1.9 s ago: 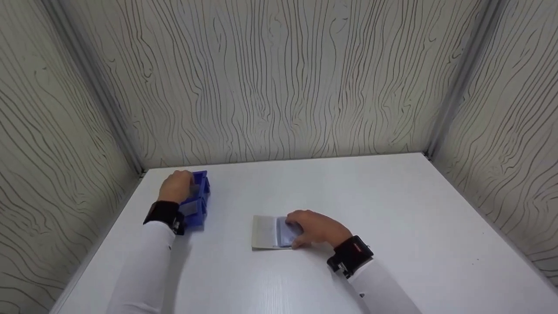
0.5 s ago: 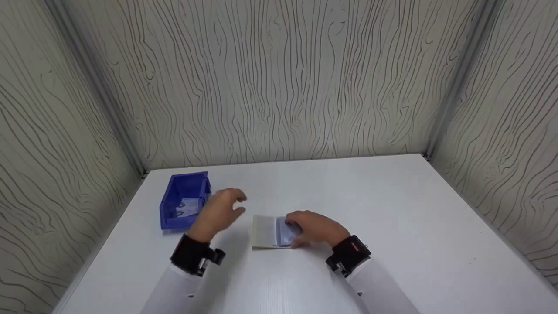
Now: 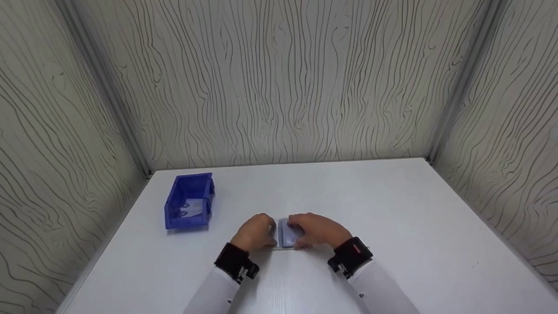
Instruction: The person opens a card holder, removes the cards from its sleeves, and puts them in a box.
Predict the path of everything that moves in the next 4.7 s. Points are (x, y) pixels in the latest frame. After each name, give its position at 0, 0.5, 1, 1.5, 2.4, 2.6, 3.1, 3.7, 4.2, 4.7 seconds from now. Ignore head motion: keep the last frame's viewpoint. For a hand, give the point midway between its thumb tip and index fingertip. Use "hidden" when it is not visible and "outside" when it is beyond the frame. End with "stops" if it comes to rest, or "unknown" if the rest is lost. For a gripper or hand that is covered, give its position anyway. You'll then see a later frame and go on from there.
left hand: (281, 242) (281, 243) (282, 244) (280, 243) (267, 228) (272, 230) (282, 238) (284, 241) (283, 234) (282, 235)
right hand: (299, 245) (300, 242) (298, 235) (305, 231) (288, 246) (288, 247) (291, 245) (304, 240) (296, 242) (299, 242)

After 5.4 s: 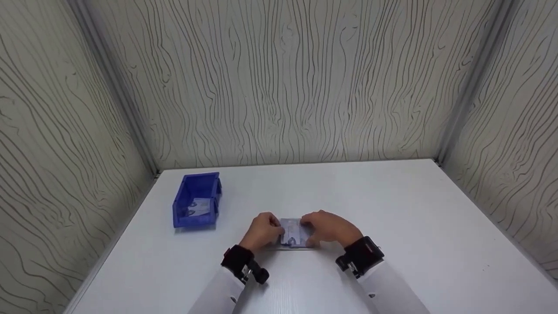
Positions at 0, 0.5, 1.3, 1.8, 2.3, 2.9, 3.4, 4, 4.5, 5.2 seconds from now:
pale lavender printed card: (294, 232) (293, 232) (292, 233) (292, 233) (290, 232) (288, 233) (278, 233) (257, 225) (198, 184) (200, 180)
left hand: (288, 237) (290, 237) (288, 237) (292, 235) (289, 236) (288, 237) (282, 236) (259, 228) (200, 188) (202, 185)

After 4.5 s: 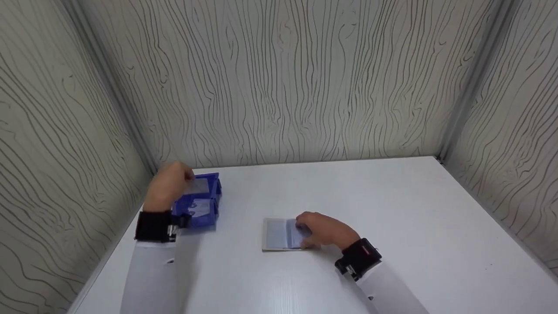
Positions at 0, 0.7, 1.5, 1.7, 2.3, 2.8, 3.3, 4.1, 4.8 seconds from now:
pale lavender printed card: (197, 186) (199, 181) hidden hidden hidden hidden (199, 197) stops
left hand: (199, 190) (201, 186) (207, 194) (208, 196) (209, 202) (216, 187) (274, 216) (285, 246) (285, 246)

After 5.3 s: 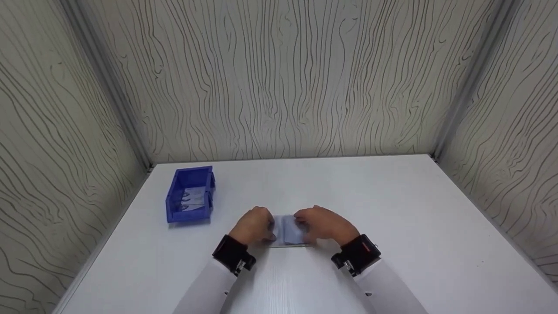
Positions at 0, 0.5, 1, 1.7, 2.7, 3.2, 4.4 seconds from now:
left hand: (280, 242) (280, 243) (277, 235) (272, 232) (278, 242) (278, 243) (291, 232)
right hand: (308, 237) (310, 228) (303, 231) (283, 242) (305, 240) stops

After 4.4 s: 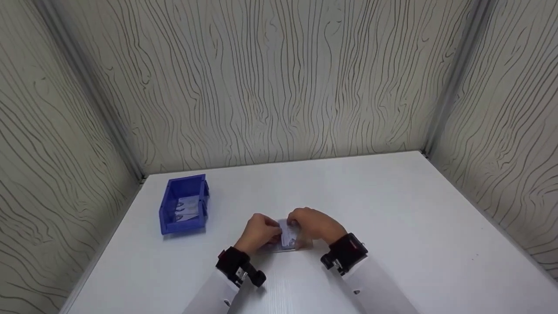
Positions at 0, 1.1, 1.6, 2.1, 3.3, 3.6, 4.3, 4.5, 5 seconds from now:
pale lavender printed card: (289, 234) (287, 234) (285, 234) (281, 233) (271, 231) (255, 219) (187, 190) (183, 192) (186, 183)
left hand: (288, 236) (282, 237) (284, 237) (282, 235) (275, 232) (262, 221) (193, 198) (187, 200) (188, 191)

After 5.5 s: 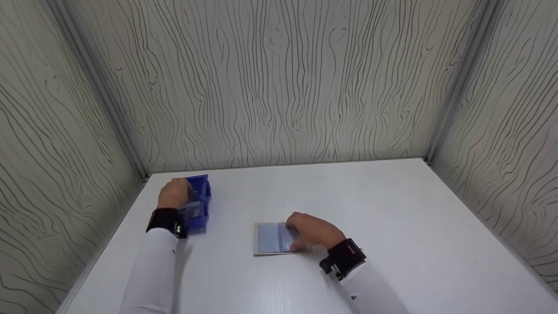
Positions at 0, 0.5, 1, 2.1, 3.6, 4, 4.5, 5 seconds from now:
left hand: (197, 201) (198, 201) (196, 193) (280, 244) (281, 247) (281, 247) (269, 246) (268, 244)
right hand: (297, 246) (296, 246) (296, 245) (297, 249) (300, 244) (301, 232) (304, 235) (289, 232)

